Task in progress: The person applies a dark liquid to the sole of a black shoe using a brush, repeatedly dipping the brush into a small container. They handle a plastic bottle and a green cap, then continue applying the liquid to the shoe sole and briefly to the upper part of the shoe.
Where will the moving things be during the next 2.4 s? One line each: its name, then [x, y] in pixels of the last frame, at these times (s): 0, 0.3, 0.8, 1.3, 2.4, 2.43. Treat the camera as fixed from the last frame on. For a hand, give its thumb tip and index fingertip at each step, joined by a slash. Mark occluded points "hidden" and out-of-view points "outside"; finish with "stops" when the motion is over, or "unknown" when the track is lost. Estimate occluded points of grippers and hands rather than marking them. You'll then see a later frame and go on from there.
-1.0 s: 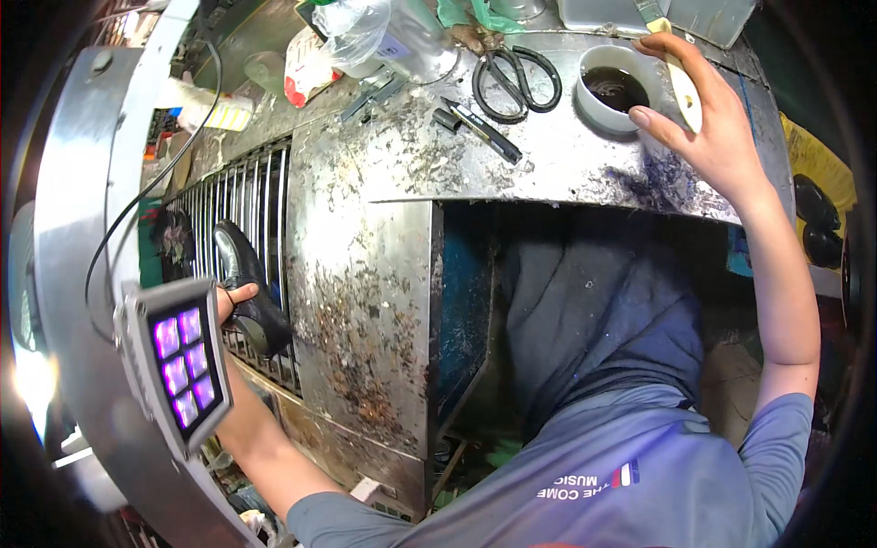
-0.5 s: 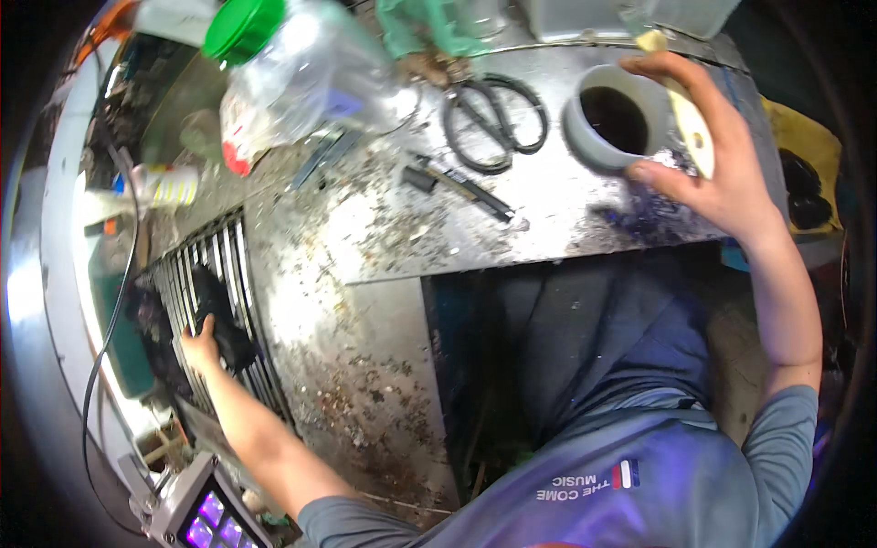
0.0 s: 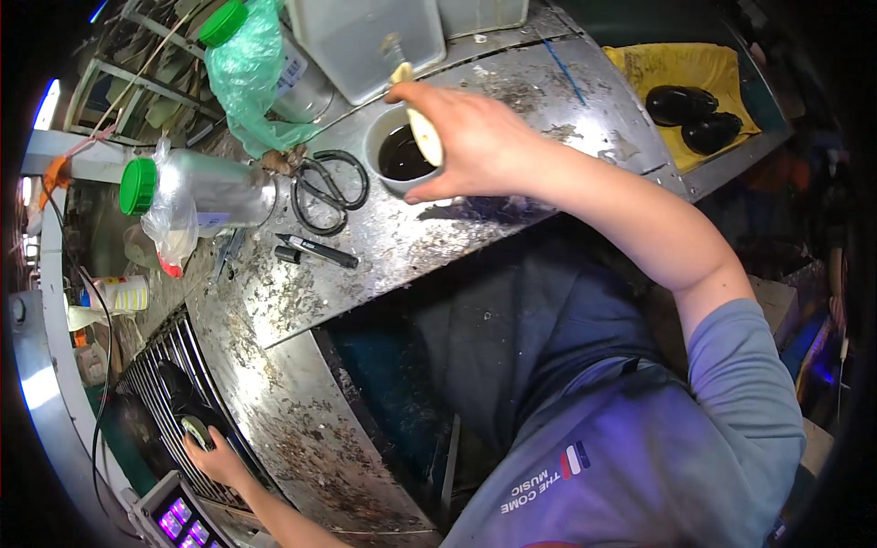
black leather shoe: [192, 408] [199, 431] stops
brush with cream handle: [419, 121] [397, 134] [409, 117] [670, 68] hidden hidden
black leather shoe: [680, 104] [680, 104] [680, 104] [703, 105] [731, 88] [743, 100]
left hand: [206, 431]/[183, 436] [268, 452]/[233, 457] [323, 459]/[283, 461] [472, 421]/[451, 413] [546, 387]/[531, 365] [554, 382]/[538, 359]
right hand: [413, 187]/[394, 92] [407, 192]/[378, 106] [413, 194]/[398, 98] [643, 90]/[666, 55] unknown

